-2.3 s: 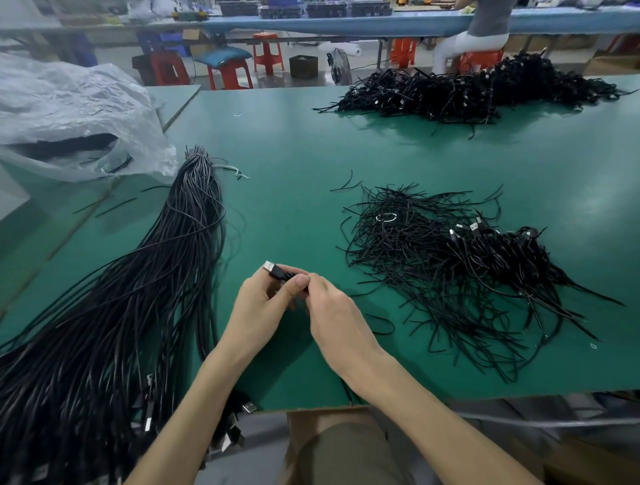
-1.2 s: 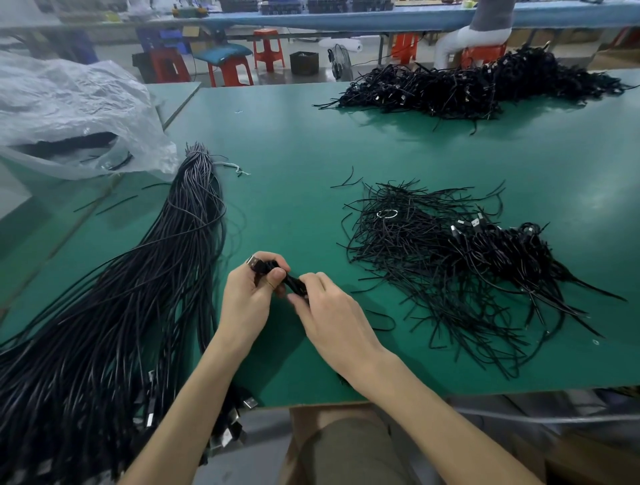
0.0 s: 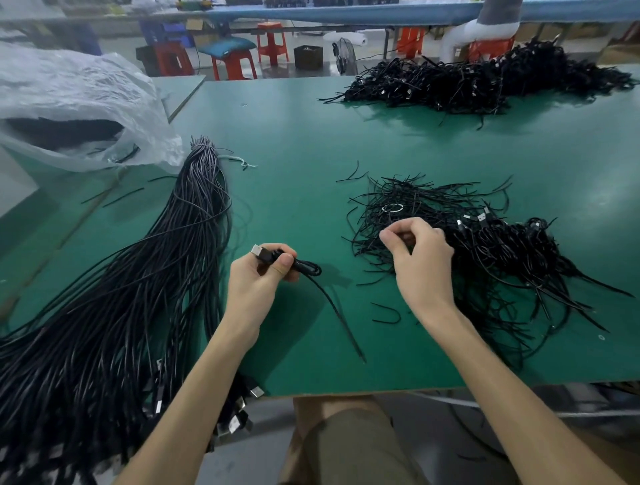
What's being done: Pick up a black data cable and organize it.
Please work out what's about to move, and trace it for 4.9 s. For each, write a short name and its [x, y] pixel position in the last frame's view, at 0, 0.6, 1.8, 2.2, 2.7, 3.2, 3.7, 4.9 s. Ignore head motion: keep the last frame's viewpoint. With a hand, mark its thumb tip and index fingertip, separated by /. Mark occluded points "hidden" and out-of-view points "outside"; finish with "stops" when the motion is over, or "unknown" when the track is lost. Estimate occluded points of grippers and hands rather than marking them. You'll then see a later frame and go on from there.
black twist tie: [394, 234] [300, 253] [301, 255] hidden hidden hidden hidden [294, 256]
left hand: [287, 257]/[292, 255] [294, 256]/[299, 257] [298, 254]/[311, 260] [294, 255]/[310, 264] [291, 254]/[308, 262] [292, 258]/[303, 260] [279, 250]/[285, 255] [293, 254]/[297, 257]
right hand: [382, 231]/[383, 234] [300, 249]/[316, 252] [328, 256]/[316, 249] [334, 257]/[316, 258] [323, 266]/[315, 261] [330, 262]/[321, 258] [326, 268]/[339, 256] [307, 284]/[314, 273]

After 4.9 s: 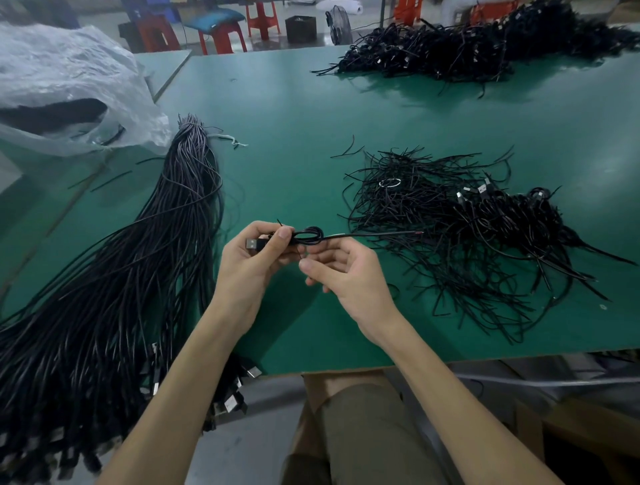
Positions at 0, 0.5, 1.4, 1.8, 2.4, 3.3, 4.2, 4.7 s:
black USB data cable: [296, 237] [303, 239] [309, 255] stops
black twist tie: [287, 233] [292, 231] [301, 240] [305, 255] [300, 256] [299, 262] [306, 263] [305, 264]
left hand: [286, 231]/[290, 234] [294, 237]/[299, 241] [298, 245]/[302, 256] [300, 246]/[304, 259] [296, 245]/[300, 250] stops
right hand: [301, 261]/[309, 250] [309, 259]/[321, 252] [294, 277]/[303, 226] [299, 269]/[297, 237] [290, 279]/[298, 240] [296, 274]/[301, 251] [311, 264]/[319, 268] [309, 264]/[309, 260]

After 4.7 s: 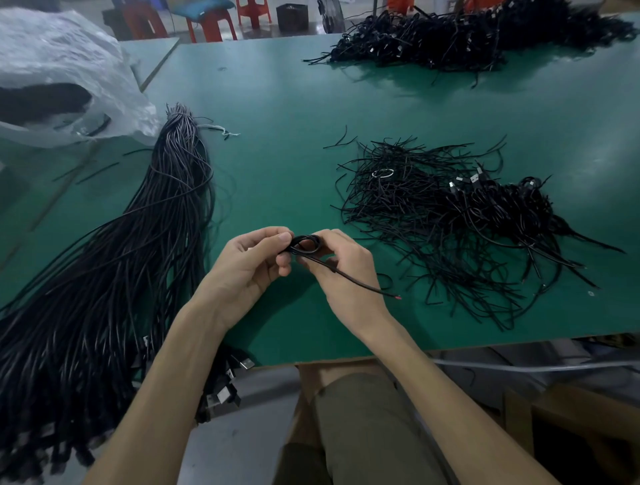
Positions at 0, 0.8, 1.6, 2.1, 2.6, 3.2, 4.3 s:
black USB data cable: [300, 245] [304, 239] [313, 242] [311, 236] [305, 240] [312, 235] [301, 235]
black twist tie: [297, 255] [311, 244] [312, 250] [315, 243] [313, 246] hidden hidden
left hand: [288, 240]/[293, 241] [293, 234]/[296, 238] [303, 231]/[300, 247] [300, 220]/[300, 234] [304, 252]/[318, 230] [305, 229]/[292, 259] [306, 235]/[291, 250]
right hand: [301, 255]/[300, 251] [312, 246]/[315, 257] [309, 251]/[313, 263] [318, 252]/[317, 261] [314, 260]/[315, 263] [308, 256]/[310, 264] [312, 257]/[315, 264]

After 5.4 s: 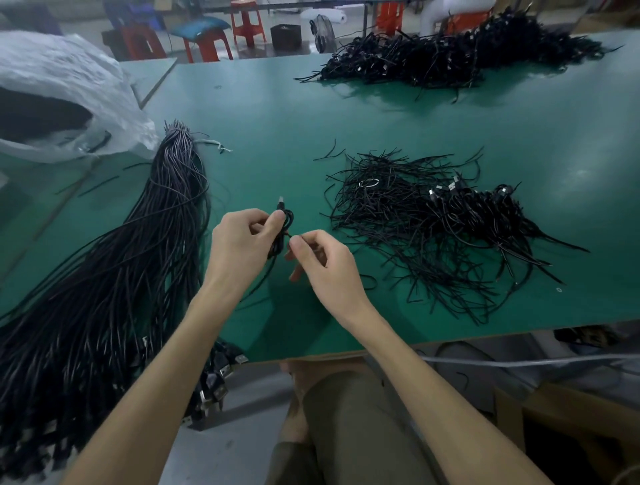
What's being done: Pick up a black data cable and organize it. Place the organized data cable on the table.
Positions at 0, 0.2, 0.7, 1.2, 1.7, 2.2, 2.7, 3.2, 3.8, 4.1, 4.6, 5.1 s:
black USB data cable: [280, 231] [293, 240] [423, 184] [443, 197] hidden hidden hidden hidden hidden hidden hidden hidden
black USB data cable: hidden hidden hidden hidden [288, 224] [322, 229] [284, 232] [272, 272] [289, 244] [273, 238] [257, 230] [233, 247]
left hand: [279, 211]/[279, 239] [298, 218]/[295, 236] [236, 222]/[222, 229] [193, 244]/[180, 254] [315, 234]/[311, 236] [283, 225]/[287, 233] [196, 173]/[218, 190] [206, 172]/[207, 230] [300, 257]/[317, 269] [281, 244]/[301, 256] [262, 227]/[288, 222] [202, 204]/[224, 204]
right hand: [291, 239]/[292, 251] [297, 237]/[302, 248] [393, 181]/[400, 181] [433, 219]/[451, 200] [420, 219]/[424, 184] [374, 237]/[351, 237] [304, 265]/[304, 258] [290, 273]/[318, 305] [305, 199]/[325, 259] [291, 204]/[316, 263] [277, 218]/[288, 281] [264, 248]/[286, 303]

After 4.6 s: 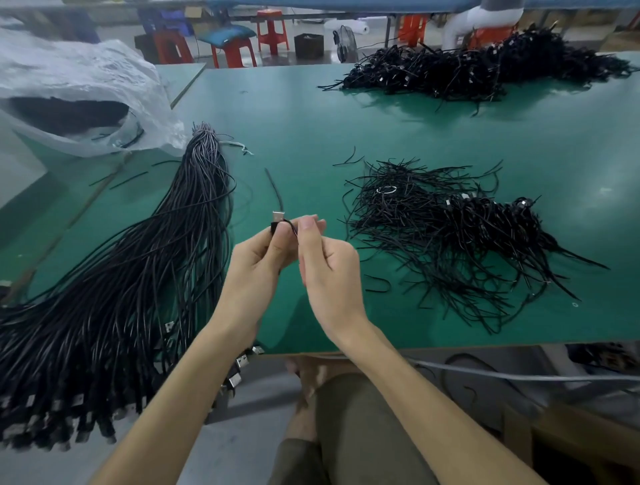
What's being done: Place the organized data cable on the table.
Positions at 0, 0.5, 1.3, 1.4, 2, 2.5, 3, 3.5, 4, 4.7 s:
black USB data cable: [284, 228] [260, 243] [283, 241] [272, 241] [264, 245] [288, 274] [261, 252] [252, 248] [284, 232] [272, 240]
left hand: [288, 226]/[312, 223] [233, 201]/[255, 202] [274, 234]/[293, 244] [263, 222]/[291, 238] [246, 200]/[259, 239] [291, 248]/[309, 286] [249, 218]/[289, 223] [243, 222]/[251, 212] [268, 199]/[275, 212] [266, 220]/[278, 223]
right hand: [305, 218]/[312, 279] [289, 246]/[307, 301] [307, 207]/[278, 244] [302, 211]/[269, 239] [303, 228]/[289, 264] [311, 207]/[289, 226] [275, 243]/[276, 226] [264, 250]/[284, 245] [273, 251]/[283, 244] [264, 253]/[278, 245]

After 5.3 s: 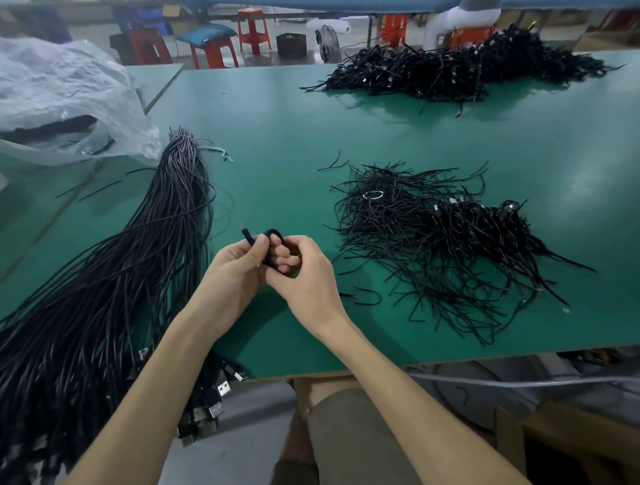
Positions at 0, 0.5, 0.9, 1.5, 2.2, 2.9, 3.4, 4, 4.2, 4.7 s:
black USB data cable: [272, 248] [279, 254] [283, 250] [276, 250] [271, 247] [275, 247] [266, 254] [258, 250] [260, 248] [269, 243]
left hand: [266, 236]/[282, 246] [270, 243]/[280, 253] [269, 240]/[276, 242] [265, 244]/[275, 253] [267, 238]/[274, 231] [277, 242]/[287, 238] [265, 246]/[273, 251] [275, 238]/[273, 263] [271, 238]/[278, 259] [280, 244]/[282, 258]
right hand: [263, 264]/[276, 248] [273, 264]/[274, 249] [265, 261]/[272, 247] [261, 264]/[274, 255] [277, 260]/[280, 278] [272, 261]/[264, 256] [267, 262]/[269, 248] [285, 273]/[275, 273] [289, 271]/[279, 267] [295, 261]/[286, 269]

